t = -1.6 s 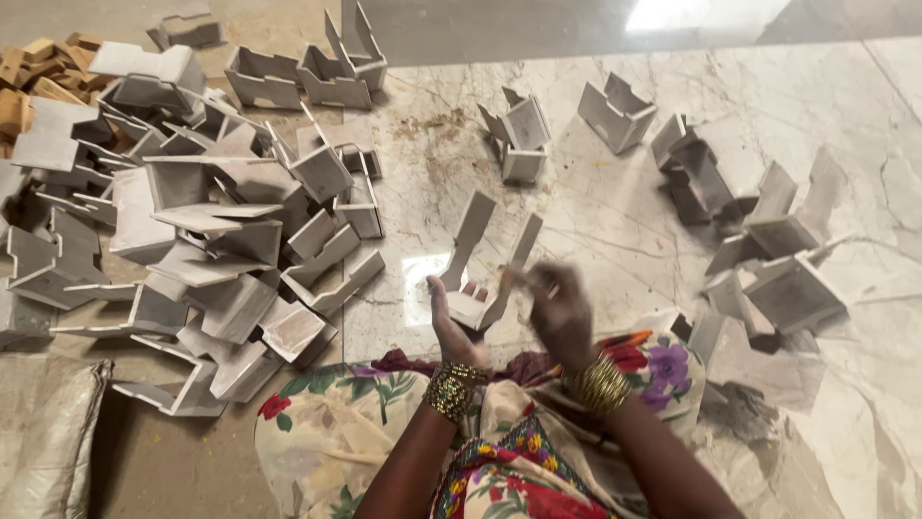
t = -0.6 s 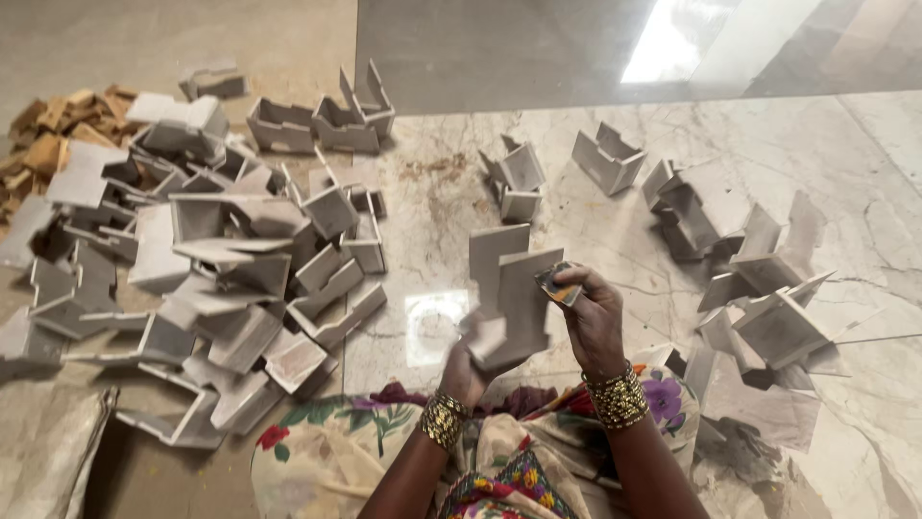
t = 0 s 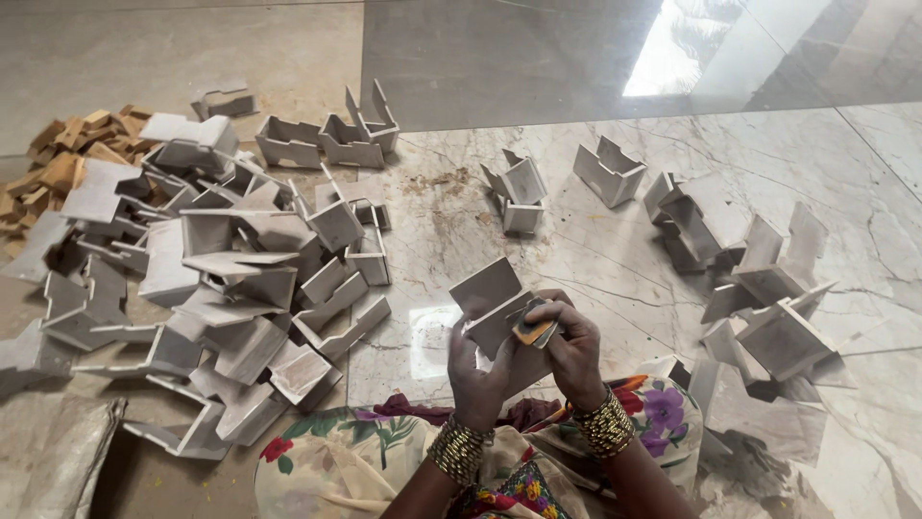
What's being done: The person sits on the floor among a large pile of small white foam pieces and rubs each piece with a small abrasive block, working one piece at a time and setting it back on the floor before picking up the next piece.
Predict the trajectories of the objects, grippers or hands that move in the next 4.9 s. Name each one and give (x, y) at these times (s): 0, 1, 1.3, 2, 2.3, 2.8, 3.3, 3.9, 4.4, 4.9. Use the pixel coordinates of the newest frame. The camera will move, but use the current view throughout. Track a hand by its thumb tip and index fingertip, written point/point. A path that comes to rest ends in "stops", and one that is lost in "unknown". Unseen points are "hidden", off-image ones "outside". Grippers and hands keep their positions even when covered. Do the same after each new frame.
small folded abrasive pad: (534, 327) (499, 353) (495, 328) (497, 368) (471, 337) (464, 280) (418, 241) (524, 272) (687, 263) (689, 274)
white notched U-shaped piece: (501, 320) (465, 337) (469, 342) (466, 335) (475, 302) (440, 270) (392, 239) stops
left hand: (510, 343)/(490, 319) (509, 354)/(521, 332) (520, 367)/(534, 349) (462, 322)/(445, 317) (464, 336)/(450, 323) (410, 310)/(411, 305) (392, 288)/(396, 280) (445, 300)/(446, 295) (660, 240)/(661, 245) (675, 213)/(676, 210)
right hand: (535, 325)/(528, 318) (516, 342)/(506, 335) (503, 327)/(494, 318) (502, 363)/(496, 360) (480, 329)/(473, 324) (462, 273)/(461, 265) (418, 233)/(411, 232) (519, 271)/(511, 266) (691, 262)/(690, 251) (694, 272)/(696, 267)

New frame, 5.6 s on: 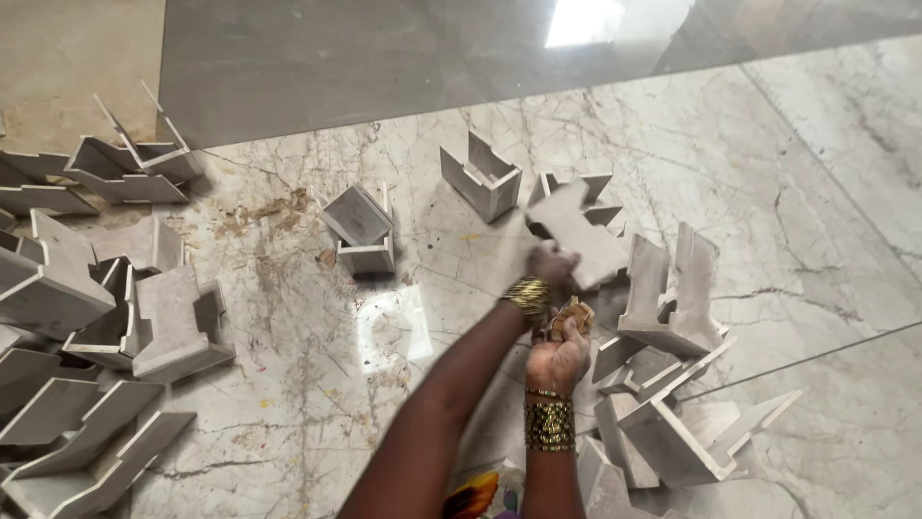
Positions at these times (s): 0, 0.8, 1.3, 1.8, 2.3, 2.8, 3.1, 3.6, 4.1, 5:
small folded abrasive pad: (571, 320) (389, 348) (536, 342) (389, 439) (333, 461) (269, 431) outside outside outside (277, 518)
white notched U-shaped piece: (578, 235) (348, 354) (366, 386) (348, 395) (318, 419) (296, 422) (299, 448) (314, 469) (305, 476) (320, 465)
left hand: (584, 248)/(570, 248) (358, 387)/(359, 377) (371, 424)/(363, 413) (213, 474)/(302, 442) (189, 490)/(232, 465) (178, 466)/(213, 461) (138, 486)/(222, 472) (154, 483)/(256, 486) (155, 482)/(223, 487) outside/(272, 501)
right hand: (578, 318)/(581, 307) (399, 343)/(392, 339) (543, 332)/(533, 328) (389, 437)/(384, 434) (338, 469)/(336, 464) (275, 435)/(268, 421) outside outside outside outside/(282, 507)

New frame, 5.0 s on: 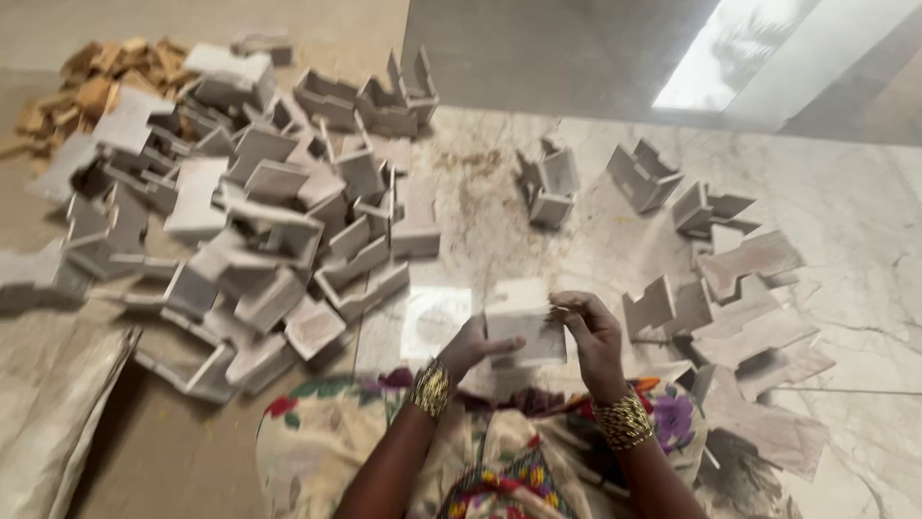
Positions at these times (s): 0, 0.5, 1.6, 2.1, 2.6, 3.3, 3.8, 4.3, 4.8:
small folded abrasive pad: (558, 308) (537, 310) (537, 321) (568, 297) (576, 294) (599, 310) (573, 313) (621, 280) (590, 317)
white notched U-shaped piece: (523, 324) (530, 304) (524, 304) (538, 302) (555, 302) (561, 305) (550, 290) (550, 305) (551, 316)
left hand: (517, 343)/(512, 323) (544, 344)/(534, 321) (549, 373)/(529, 321) (556, 364)/(541, 314) (568, 362)/(561, 329) (551, 340)/(531, 353) (501, 295)/(519, 290) (484, 297)/(522, 295) (488, 301)/(539, 302)
right hand: (568, 310)/(561, 303) (544, 312)/(539, 306) (538, 321)/(537, 324) (576, 294)/(572, 298) (581, 300)/(574, 283) (607, 308)/(604, 305) (584, 316)/(576, 308) (641, 280)/(631, 270) (588, 316)/(591, 313)

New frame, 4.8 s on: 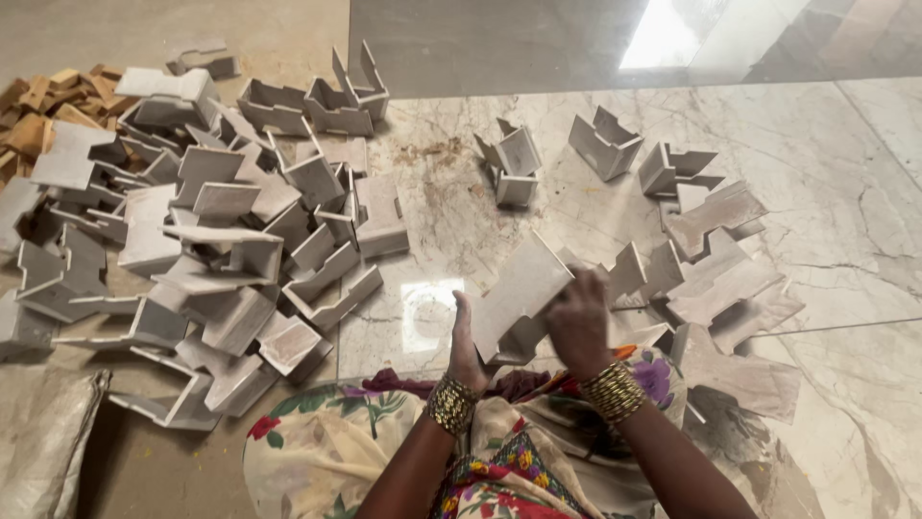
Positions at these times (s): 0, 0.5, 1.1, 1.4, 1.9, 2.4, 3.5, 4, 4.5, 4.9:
small folded abrasive pad: (556, 296) (515, 338) (526, 331) (531, 327) (543, 320) (478, 352) (505, 322) (481, 319) (519, 310) (524, 308)
white notched U-shaped piece: (519, 300) (530, 301) (506, 303) (472, 309) (490, 283) (501, 288) (443, 339) (449, 334) (449, 314) (461, 311)
left hand: (453, 294)/(506, 287) (458, 285)/(502, 285) (448, 306)/(491, 288) (439, 294)/(491, 273) (421, 289)/(461, 270) (432, 296)/(437, 281) (495, 340)/(498, 318) (499, 350)/(505, 342) (483, 344)/(514, 330) (481, 350)/(501, 331)
right hand: (554, 295)/(556, 292) (529, 358)/(513, 351) (486, 304)/(488, 278) (465, 367)/(465, 325) (559, 326)/(562, 317) (494, 359)/(486, 341) (506, 319)/(500, 316) (487, 309)/(484, 304) (521, 304)/(517, 298) (529, 300)/(520, 295)

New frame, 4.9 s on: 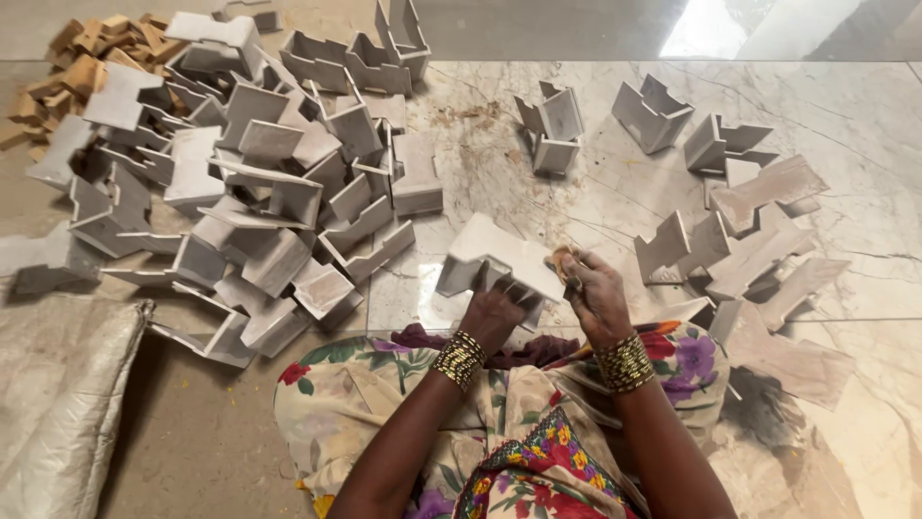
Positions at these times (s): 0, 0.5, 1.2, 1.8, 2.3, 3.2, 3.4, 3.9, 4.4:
small folded abrasive pad: (563, 264) (540, 293) (541, 259) (578, 280) (539, 247) (405, 203) (416, 200) (439, 194) (551, 228)
white notched U-shaped piece: (497, 267) (497, 278) (524, 295) (509, 257) (513, 289) (360, 158) (357, 166) (370, 166) (370, 166)
left hand: (514, 308)/(535, 291) (453, 244)/(521, 226) (476, 244)/(547, 246) (482, 263)/(507, 222) (519, 264)/(529, 294) (372, 194)/(377, 158) (421, 195)/(416, 181) (420, 186)/(427, 164) (516, 214)/(516, 176)
right hand: (569, 256)/(560, 251) (540, 292)/(551, 287) (533, 271)/(540, 259) (575, 273)/(564, 271) (538, 251)/(537, 248) (399, 203)/(396, 194) (409, 187)/(405, 183) (431, 191)/(427, 192) (555, 224)/(548, 224)

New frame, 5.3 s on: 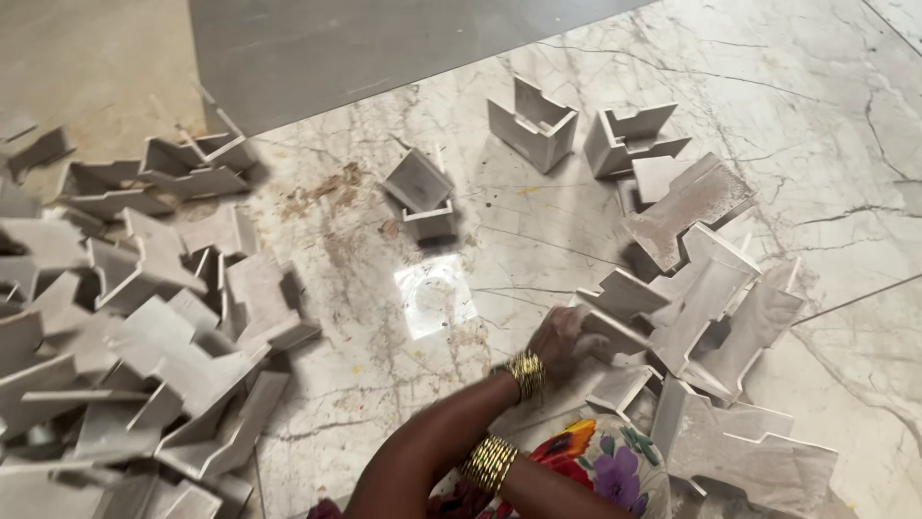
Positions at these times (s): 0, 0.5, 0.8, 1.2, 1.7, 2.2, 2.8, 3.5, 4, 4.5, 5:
small folded abrasive pad: hidden hidden (433, 400) outside (357, 515) (353, 517) (344, 494) outside outside outside outside
white notched U-shaped piece: (619, 314) (394, 284) (385, 377) (371, 395) (364, 427) (350, 413) (402, 426) (378, 413) (362, 500) (414, 472) (360, 486)
left hand: (614, 343)/(591, 303) (400, 299)/(412, 303) (361, 386)/(396, 363) (314, 417)/(365, 385) (307, 463)/(343, 419) outside/(414, 478) outside/(402, 475) (368, 472)/(334, 438) outside/(284, 469) outside/(310, 490) outside/(268, 451)
right hand: (430, 414)/(426, 407) (445, 381)/(443, 375) (450, 398)/(445, 386) (376, 506)/(364, 507) (368, 502)/(357, 511) outside/(348, 501) (362, 499)/(339, 497) outside/(391, 516) (397, 517)/outside outside/(380, 490) outside

